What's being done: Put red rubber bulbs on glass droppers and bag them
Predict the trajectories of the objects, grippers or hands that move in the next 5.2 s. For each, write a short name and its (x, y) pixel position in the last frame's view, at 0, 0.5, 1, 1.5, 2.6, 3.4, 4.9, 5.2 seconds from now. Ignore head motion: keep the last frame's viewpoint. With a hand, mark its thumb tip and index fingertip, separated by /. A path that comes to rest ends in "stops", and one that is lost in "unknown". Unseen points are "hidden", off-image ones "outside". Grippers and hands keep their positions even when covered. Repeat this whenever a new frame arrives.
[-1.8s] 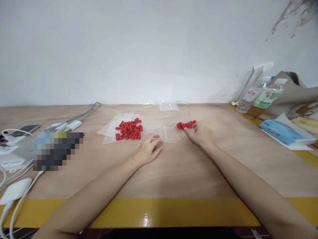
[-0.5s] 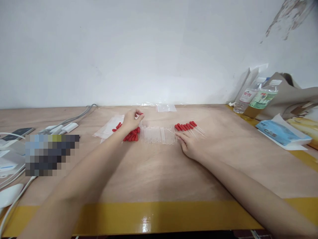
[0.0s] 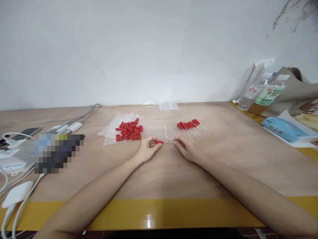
red rubber bulb: (158, 141) (158, 139) (160, 146) (159, 150) (196, 123) stops
clear glass dropper tube: (170, 139) (168, 141) (168, 145) (168, 149) (199, 130) (198, 132) stops
red rubber bulb: hidden hidden hidden hidden hidden hidden (138, 114) (146, 125)
left hand: (162, 144)/(161, 141) (161, 141)/(161, 139) (164, 148)/(164, 147) (164, 152)/(165, 151) (159, 148)/(162, 142) (159, 149)/(162, 145) (139, 114)/(138, 114) (146, 122)/(146, 117)
right hand: (176, 142)/(173, 141) (174, 143)/(170, 142) (174, 146)/(169, 147) (174, 149)/(173, 151) (202, 125)/(199, 126) (201, 131)/(199, 130) (174, 146)/(175, 148) (172, 150)/(174, 149)

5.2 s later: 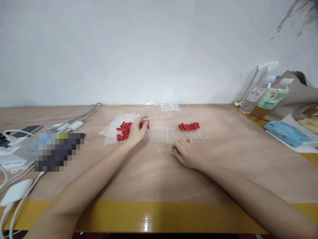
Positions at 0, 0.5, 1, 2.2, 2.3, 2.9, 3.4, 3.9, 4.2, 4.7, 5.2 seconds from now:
red rubber bulb: (148, 125) (158, 141) (158, 143) (161, 150) (161, 151) (161, 154) (174, 133) (197, 126) (202, 125) stops
clear glass dropper tube: (166, 151) (171, 143) (168, 143) (169, 149) (170, 150) (169, 153) (181, 138) (191, 137) (197, 136) (207, 135) (207, 135)
red rubber bulb: hidden (144, 124) (144, 124) (144, 124) (144, 124) (144, 124) (144, 124) (144, 124) (144, 123) (147, 119) (158, 143)
left hand: (147, 122)/(148, 117) (160, 145)/(155, 143) (162, 146)/(161, 143) (164, 152)/(164, 151) (164, 152)/(164, 151) (164, 155)/(165, 154) (161, 148)/(160, 134) (147, 125)/(145, 122) (145, 126)/(143, 126) (149, 121)/(148, 118) (162, 145)/(162, 142)
right hand: (173, 151)/(175, 151) (176, 144)/(176, 146) (172, 148)/(170, 146) (174, 148)/(171, 150) (173, 149)/(171, 152) (169, 152)/(170, 158) (181, 137)/(181, 142) (193, 129)/(196, 130) (183, 132)/(185, 136) (179, 134)/(180, 135) (181, 143)/(175, 139)

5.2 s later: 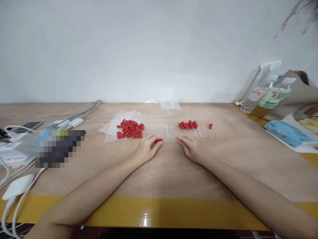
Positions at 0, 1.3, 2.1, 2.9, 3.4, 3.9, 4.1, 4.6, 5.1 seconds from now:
red rubber bulb: (211, 126) (211, 126) (211, 126) (211, 126) (211, 126) (211, 127) (198, 121) hidden hidden
clear glass dropper tube: (209, 135) (209, 135) (209, 135) (209, 135) (211, 134) (213, 133) (201, 128) hidden hidden
red rubber bulb: (158, 141) (161, 151) (161, 146) (195, 124) (195, 124) (195, 124) (195, 124) hidden hidden
clear glass dropper tube: (173, 137) (170, 150) (170, 148) (200, 134) (200, 134) (200, 134) (200, 134) hidden hidden
red rubber bulb: hidden hidden hidden hidden hidden hidden hidden (141, 123) (153, 130)
left hand: (162, 143)/(162, 140) (166, 154)/(166, 152) (164, 150)/(165, 145) (162, 149)/(164, 143) (161, 149)/(163, 144) (148, 132)/(148, 130) (143, 124)/(141, 123) (141, 122)/(140, 121) (151, 132)/(153, 128)
right hand: (181, 141)/(175, 137) (176, 149)/(176, 153) (173, 147)/(175, 151) (203, 131)/(205, 131) unknown

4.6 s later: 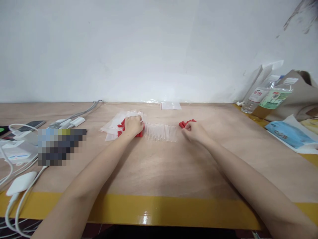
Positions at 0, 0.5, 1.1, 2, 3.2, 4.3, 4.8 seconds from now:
red rubber bulb: (142, 122) (153, 129) (160, 140) (160, 146) (188, 119) hidden hidden
clear glass dropper tube: hidden (174, 130) (170, 141) (169, 146) (193, 126) hidden hidden
left hand: (142, 122)/(140, 121) (151, 131)/(153, 127) (159, 143)/(161, 139) (164, 148)/(165, 148) (160, 146)/(161, 134) (144, 126)/(148, 126) (146, 123)/(147, 122)
right hand: (185, 129)/(187, 131) (173, 132)/(176, 134) (173, 143)/(172, 143) (172, 146)/(170, 148) (194, 125)/(192, 123) (183, 131)/(184, 135) unknown

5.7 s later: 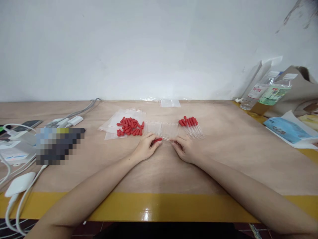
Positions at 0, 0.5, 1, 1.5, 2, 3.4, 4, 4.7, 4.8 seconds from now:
red rubber bulb: (158, 140) (159, 143) (156, 139) (158, 143) (160, 147) (194, 121) hidden hidden hidden
left hand: (161, 141)/(161, 141) (161, 143)/(164, 144) (158, 140)/(159, 138) (161, 144)/(163, 144) (164, 148)/(164, 148) (160, 145)/(163, 136) (152, 133)/(150, 131) (143, 119)/(138, 121) (145, 118)/(142, 121)
right hand: (174, 144)/(169, 142) (172, 146)/(168, 145) (178, 138)/(174, 138) (173, 144)/(170, 145) (174, 145)/(171, 146) (191, 124)/(195, 131) (178, 128)/(180, 131) (182, 131)/(182, 131) (182, 132)/(181, 131)

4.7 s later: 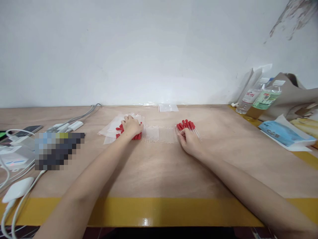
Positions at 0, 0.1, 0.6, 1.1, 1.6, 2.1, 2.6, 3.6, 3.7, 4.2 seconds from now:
red rubber bulb: (141, 123) (143, 120) (160, 142) (158, 142) (159, 148) (160, 150) (174, 128) hidden hidden hidden
clear glass dropper tube: (176, 131) (176, 133) (169, 143) (167, 144) (168, 147) (168, 150) (181, 133) hidden hidden hidden
left hand: (142, 123)/(137, 125) (144, 123)/(141, 125) (159, 144)/(162, 141) (162, 144)/(162, 144) (164, 150)/(164, 150) (164, 151)/(165, 151) (157, 147)/(158, 138) (156, 148)/(159, 145) (156, 148)/(159, 145) (151, 139)/(150, 138)
right hand: (180, 135)/(180, 135) (179, 136)/(179, 135) (172, 146)/(169, 144) (171, 148)/(167, 145) (174, 147)/(169, 147) (170, 149)/(169, 154) (179, 133)/(180, 139) (180, 129)/(184, 137) (179, 129)/(184, 136) (176, 131)/(177, 135)

